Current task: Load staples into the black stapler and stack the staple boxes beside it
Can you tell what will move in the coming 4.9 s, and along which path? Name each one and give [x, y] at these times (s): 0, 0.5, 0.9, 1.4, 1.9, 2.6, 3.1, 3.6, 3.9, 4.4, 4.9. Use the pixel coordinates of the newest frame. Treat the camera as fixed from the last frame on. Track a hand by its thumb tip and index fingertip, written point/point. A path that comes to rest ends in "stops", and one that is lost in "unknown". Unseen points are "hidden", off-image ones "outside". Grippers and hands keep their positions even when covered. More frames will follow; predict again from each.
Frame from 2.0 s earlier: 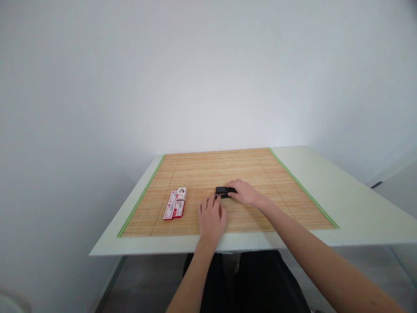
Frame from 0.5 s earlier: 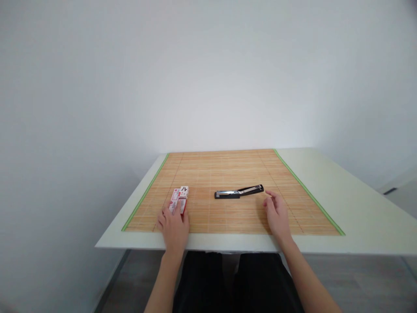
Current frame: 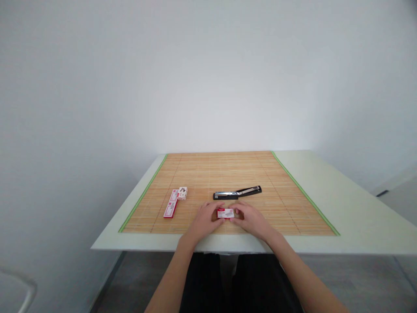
black stapler: [237, 194] [237, 194] [237, 194] [237, 194] [237, 194] [237, 194] [237, 194] [240, 200] [242, 203] stops
silver strip of staples: hidden hidden hidden [223, 211] hidden hidden [224, 211] [223, 203] stops
left hand: [224, 220]/[226, 205] [225, 217]/[224, 208] [221, 218]/[220, 208] [220, 217]/[218, 208] [220, 217]/[218, 208] [224, 218]/[224, 208] [217, 203]/[216, 195] [223, 208]/[221, 201] stops
right hand: [232, 220]/[230, 211] [234, 218]/[237, 217] [235, 218]/[232, 207] [234, 211]/[232, 208] [226, 209]/[226, 210] [238, 217]/[236, 211] [227, 215]/[226, 209] [228, 201]/[227, 201] [226, 203]/[226, 203] [228, 205]/[228, 202] [230, 209]/[229, 207]

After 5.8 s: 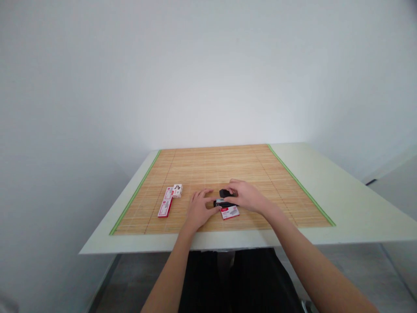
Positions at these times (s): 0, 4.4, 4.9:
left hand: [220, 207]/[219, 199] [222, 254]/[218, 240] [225, 219]/[226, 208]
right hand: [226, 200]/[228, 197] [258, 201]/[254, 185] [236, 200]/[232, 194]

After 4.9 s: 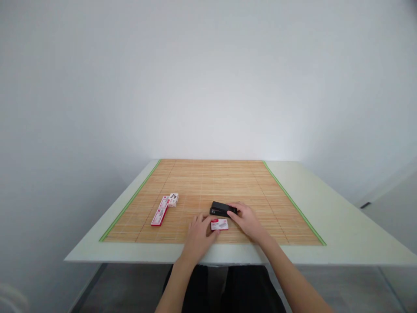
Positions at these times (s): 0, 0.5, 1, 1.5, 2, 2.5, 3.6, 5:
black stapler: [223, 210] [232, 212] [231, 209] [226, 209] [231, 214] [226, 218] stops
red and white staple box: [220, 224] [208, 221] [211, 224] [214, 228] [212, 224] [219, 228] [220, 228] hidden
red-bordered staple box: [164, 203] [164, 203] [164, 203] [164, 203] [164, 203] [164, 203] [163, 205] [220, 226]
left hand: [219, 230]/[219, 219] [216, 229]/[207, 223] [223, 228]/[226, 215] [220, 229]/[224, 214] [211, 233]/[212, 215] [224, 241]/[223, 219] [174, 208]/[169, 197] [230, 251]/[222, 207]
right hand: [230, 212]/[227, 206] [234, 217]/[233, 212] [230, 212]/[227, 206] [225, 208]/[222, 203] [240, 227]/[233, 215] [229, 235]/[228, 224] [231, 238]/[231, 221] [232, 238]/[229, 222]

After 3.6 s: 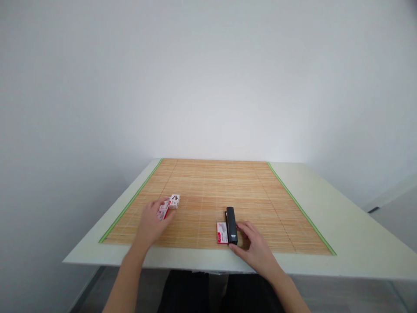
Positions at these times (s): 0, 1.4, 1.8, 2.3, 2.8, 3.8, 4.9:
black stapler: [231, 225] [231, 225] [231, 225] [231, 225] [231, 225] [231, 225] [245, 224]
red-bordered staple box: [164, 208] [222, 232] [222, 232] hidden hidden hidden hidden
red-bordered staple box: [159, 220] [159, 220] [158, 219] [221, 231] [222, 230] [222, 230] [237, 230]
small white printed box: [175, 201] [175, 201] [175, 201] [175, 201] [175, 200] [221, 213] [233, 213]
left hand: [175, 211]/[171, 199] [233, 259]/[225, 211] [157, 226]/[154, 211] [222, 245]/[222, 220] [178, 198]/[175, 193] [212, 215]/[215, 213] [235, 248]/[234, 218]
right hand: [235, 245]/[234, 226] [235, 245]/[232, 227] [235, 245]/[232, 225] [235, 245]/[233, 230] [235, 248]/[234, 221] [229, 245]/[234, 221] [245, 244]/[243, 223]

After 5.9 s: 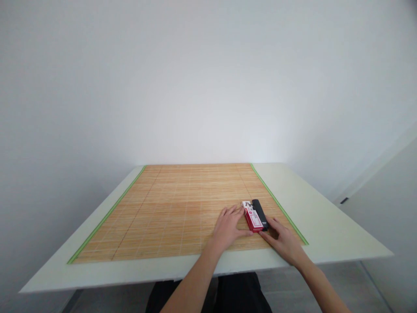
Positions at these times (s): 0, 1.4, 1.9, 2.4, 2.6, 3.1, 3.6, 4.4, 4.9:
left hand: [254, 232]/[248, 209] [202, 223]/[199, 208] stops
right hand: [263, 232]/[261, 216] [207, 223]/[207, 209] [207, 226]/[207, 211] [207, 227]/[207, 212] [207, 229]/[207, 213] [204, 220]/[204, 207] [204, 221]/[206, 207] [205, 221]/[207, 206] [208, 221]/[210, 206]

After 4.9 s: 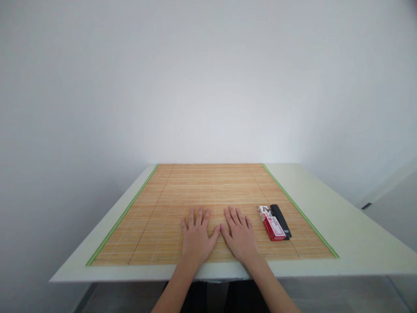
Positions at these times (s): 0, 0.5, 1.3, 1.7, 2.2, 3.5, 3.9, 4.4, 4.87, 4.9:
black stapler: [281, 221] [281, 221] [281, 221] [281, 221] [281, 221] [236, 221] [243, 219] stops
red-bordered staple box: hidden hidden hidden hidden hidden hidden [216, 231] [211, 208] stops
red-bordered staple box: [276, 228] [276, 228] [276, 228] [276, 228] [276, 228] [224, 221] [218, 222] [197, 218] [191, 228] [191, 228]
small white printed box: [265, 211] [265, 211] [265, 211] [265, 211] [265, 211] [226, 208] [227, 210] [227, 210] [227, 208] [227, 206]
right hand: [224, 226]/[226, 210] [226, 227]/[229, 210] [225, 228]/[229, 210] [226, 227]/[229, 210] [247, 221]/[248, 203] [236, 221]/[236, 208] [245, 224]/[247, 211] stops

